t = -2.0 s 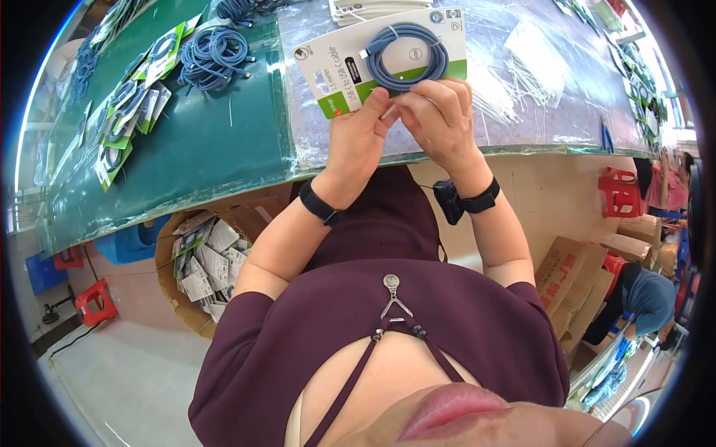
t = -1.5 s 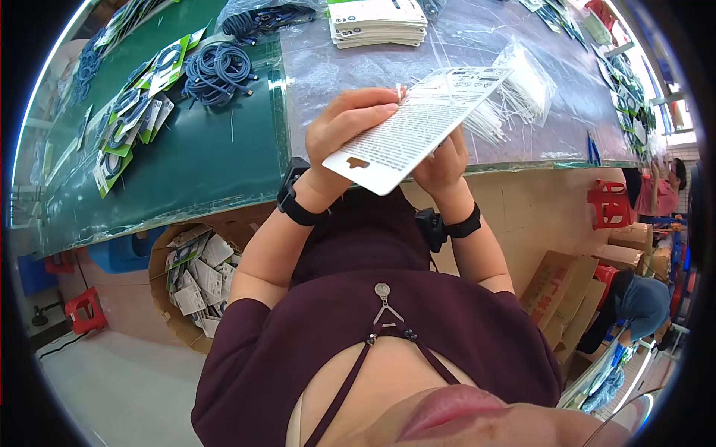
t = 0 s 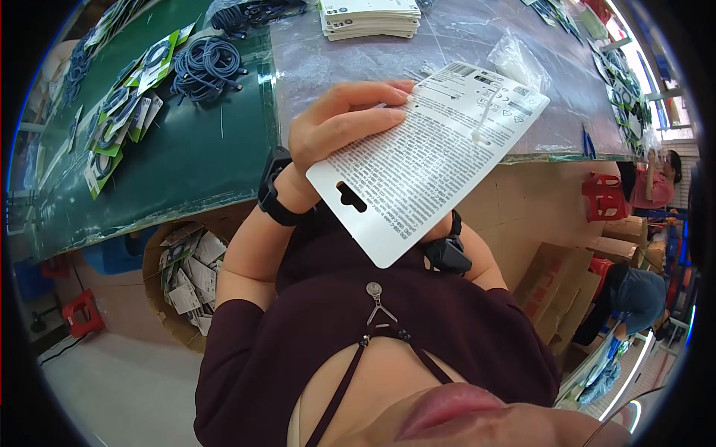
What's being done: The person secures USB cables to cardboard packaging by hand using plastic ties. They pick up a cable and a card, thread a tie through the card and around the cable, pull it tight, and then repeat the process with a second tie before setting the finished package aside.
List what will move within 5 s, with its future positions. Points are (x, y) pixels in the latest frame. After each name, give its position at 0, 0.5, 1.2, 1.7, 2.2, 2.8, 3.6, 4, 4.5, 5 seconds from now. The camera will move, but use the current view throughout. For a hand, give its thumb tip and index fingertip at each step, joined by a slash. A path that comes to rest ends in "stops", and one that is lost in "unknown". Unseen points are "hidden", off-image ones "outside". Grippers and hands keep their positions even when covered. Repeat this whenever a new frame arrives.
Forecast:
green and white packaging card: (428, 153) (431, 153) (378, 62) (371, 69) (365, 71) (387, 82) (402, 88) (387, 77) (373, 83) (381, 78)
coiled blue USB cable: hidden hidden (407, 65) (397, 66) (399, 66) (420, 81) (418, 87) (400, 77) (399, 88) (396, 90)
white plastic zip tie: hidden hidden (430, 106) (408, 90) (394, 89) (411, 97) (404, 121) (386, 105) (386, 111) (373, 104)
left hand: (404, 154)/(408, 115) (406, 155)/(410, 118) (375, 92)/(376, 74) (370, 93)/(373, 75) (373, 97)/(364, 69) (388, 115)/(383, 98) (380, 108)/(392, 94) (363, 99)/(375, 84) (359, 104)/(366, 88) (390, 109)/(389, 93)
right hand: (418, 129)/(406, 114) (393, 101)/(380, 92) (436, 106)/(445, 96) (416, 97)/(415, 88) (416, 101)/(410, 89) (422, 102)/(425, 96) (412, 109)/(419, 84) (418, 95)/(429, 70) (420, 86)/(433, 48) (433, 79)/(437, 53)

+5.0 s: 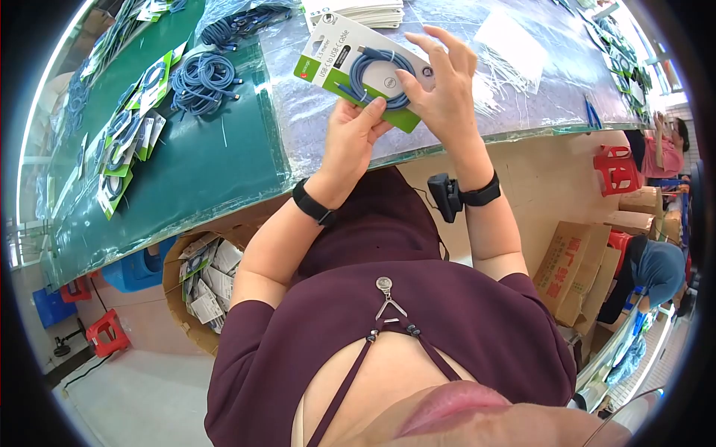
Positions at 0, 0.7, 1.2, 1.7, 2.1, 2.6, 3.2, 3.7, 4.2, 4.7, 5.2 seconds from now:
green and white packaging card: (367, 69) (370, 69) (383, 74) (391, 80) (390, 89) (388, 93) (390, 108) (388, 111) (382, 101) (369, 94) (389, 105)
coiled blue USB cable: (383, 78) (391, 81) (394, 93) (401, 98) (396, 106) (393, 105) (387, 121) (386, 119) (383, 109) (376, 98) (388, 121)
white plastic zip tie: (364, 95) (370, 99) (369, 98) (375, 101) (370, 105) (368, 108) (365, 113) (363, 110) (356, 103) (353, 105) (365, 118)
left hand: (380, 98)/(378, 83) (384, 103)/(378, 87) (380, 103)/(378, 93) (386, 108)/(383, 101) (377, 104)/(381, 107) (373, 106)/(372, 113) (375, 121)/(371, 107) (370, 115)/(370, 107) (362, 112)/(361, 111) (370, 119)/(360, 104) (377, 125)/(374, 117)
right hand: (417, 62)/(415, 36) (406, 68)/(409, 52) (411, 73)/(415, 63) (421, 70)/(419, 70) (425, 80)/(422, 83) (420, 107)/(410, 94) (423, 126)/(410, 119) (423, 121)/(412, 125) (399, 137)/(394, 128) (387, 135)/(383, 123) (387, 105)/(384, 92)

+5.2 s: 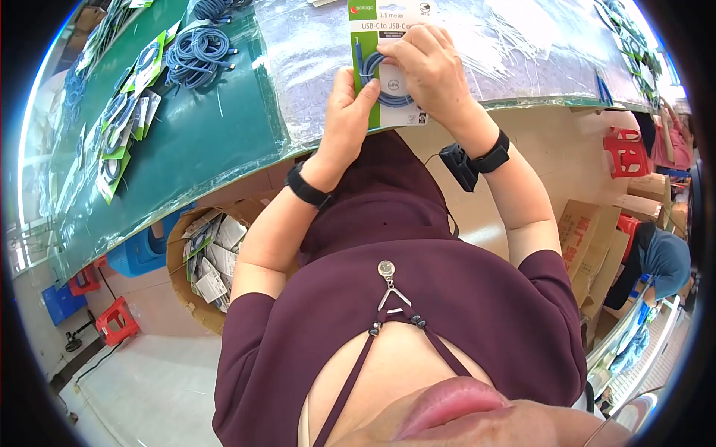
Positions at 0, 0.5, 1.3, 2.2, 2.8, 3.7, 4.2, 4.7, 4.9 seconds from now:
green and white packaging card: (390, 61) (382, 50) (363, 65) (357, 67) (363, 34) (330, 27) stops
coiled blue USB cable: (390, 78) (383, 60) (362, 67) (358, 70) (348, 28) hidden hidden hidden hidden
white plastic zip tie: (366, 76) (358, 58) (336, 67) (332, 70) hidden hidden hidden hidden hidden
white plastic zip tie: hidden hidden hidden (428, 12) (416, 43) (364, 51) stops
left hand: (379, 83)/(375, 76) (367, 66)/(370, 61) (352, 80)/(356, 67) (347, 81)/(351, 70) (321, 55)/(359, 48) (333, 50)/(339, 49) stops
right hand: (389, 61)/(384, 47) (401, 62)/(398, 51) (489, 78)/(484, 74) (433, 5)/(434, 6) (427, 56)/(423, 45) (397, 57)/(392, 48) (394, 58)/(389, 49) unknown

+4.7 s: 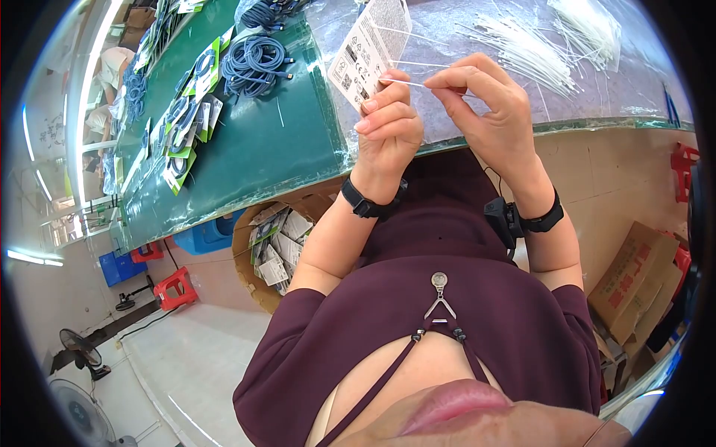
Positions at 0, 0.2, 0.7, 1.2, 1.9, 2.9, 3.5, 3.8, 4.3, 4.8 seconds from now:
green and white packaging card: (369, 51) (371, 51) (420, 57) (395, 48) (408, 56) (416, 53) (515, 128) (519, 155) (526, 155) (529, 132)
coiled blue USB cable: hidden hidden (406, 46) (404, 46) (424, 71) (430, 71) hidden hidden hidden hidden
white plastic zip tie: hidden hidden hidden (380, 63) (404, 78) (405, 87) hidden hidden hidden hidden
white plastic zip tie: (409, 83) (408, 84) (398, 84) (415, 94) (435, 106) (438, 101) hidden hidden hidden hidden
left hand: (378, 79)/(381, 79) (378, 80)/(384, 79) (386, 77)/(409, 70) (408, 69)/(408, 52) (413, 96)/(416, 73) (427, 104)/(419, 81) (442, 121)/(450, 99) (446, 128)/(468, 116) (448, 130)/(471, 119) (448, 124)/(465, 103)

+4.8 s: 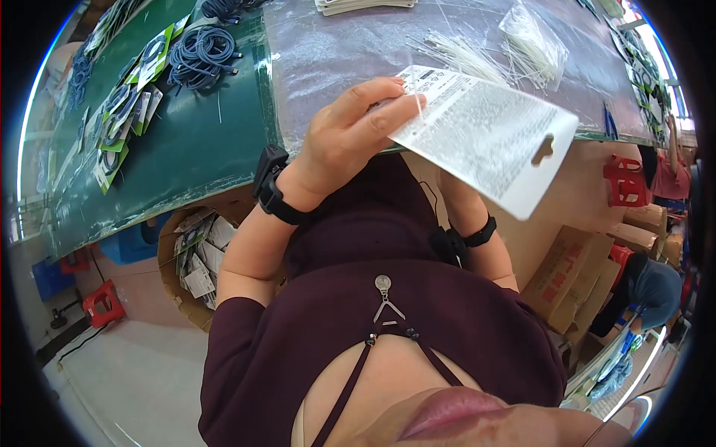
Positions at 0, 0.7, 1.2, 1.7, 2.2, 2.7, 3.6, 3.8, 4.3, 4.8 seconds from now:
green and white packaging card: (475, 132) (394, 49) (385, 76) (373, 66) (373, 64) (372, 63) (372, 61) (373, 61) (376, 63) (387, 63)
coiled blue USB cable: hidden (402, 60) (387, 86) (379, 75) (380, 73) (380, 73) (381, 73) (382, 74) (385, 76) (393, 82)
white plastic zip tie: hidden (367, 69) (367, 90) (353, 78) (352, 78) (352, 78) (351, 79) (352, 80) (356, 83) (366, 92)
white plastic zip tie: hidden (401, 95) (389, 112) (395, 103) (395, 100) (395, 99) (380, 111) (379, 110) (395, 101) (395, 103)
left hand: (397, 122)/(419, 102) (387, 94)/(385, 72) (383, 110)/(379, 97) (376, 99)/(373, 89) (375, 102)/(370, 82) unknown
right hand: (445, 132)/(458, 106) (418, 88)/(423, 81) (394, 99)/(394, 96) (408, 110)/(411, 103) (408, 108)/(407, 103) (409, 108)/(410, 104) (395, 118)/(397, 113) (394, 119)/(397, 114) (412, 112)/(411, 110) (410, 114)/(411, 113)

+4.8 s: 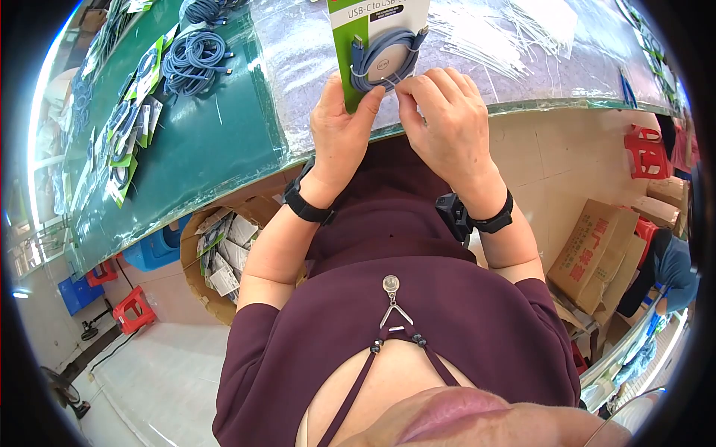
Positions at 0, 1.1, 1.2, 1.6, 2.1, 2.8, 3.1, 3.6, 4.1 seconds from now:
green and white packaging card: (378, 40) (357, 47) (371, 50) (379, 57) (333, 42) (223, 34) (221, 38) (218, 40) (225, 42)
coiled blue USB cable: (387, 59) (367, 52) (379, 54) (386, 62) (339, 55) (234, 44) (231, 46) (224, 53) (232, 51)
white plastic zip tie: (359, 74) (331, 61) (341, 61) (344, 68) (296, 68) (200, 61) (198, 61) (203, 60) (200, 65)
white plastic zip tie: (390, 82) (383, 93) (393, 100) (398, 101) (359, 86) (229, 66) (223, 68) (226, 73) (231, 74)
left hand: (378, 91)/(365, 75) (367, 88)/(357, 62) (369, 87)/(362, 60) (374, 98)/(369, 64) (324, 91)/(324, 66) (220, 67)/(216, 54) (214, 69)/(211, 56) (216, 73)/(214, 64) (221, 73)/(220, 61)
right hand: (409, 91)/(409, 90) (425, 77)/(427, 59) (421, 79)/(425, 54) (403, 84)/(410, 59) (372, 82)/(363, 73) (222, 2)/(225, 2) (218, 10)/(224, 12) (199, 45)/(188, 35) (226, 19)/(213, 2)

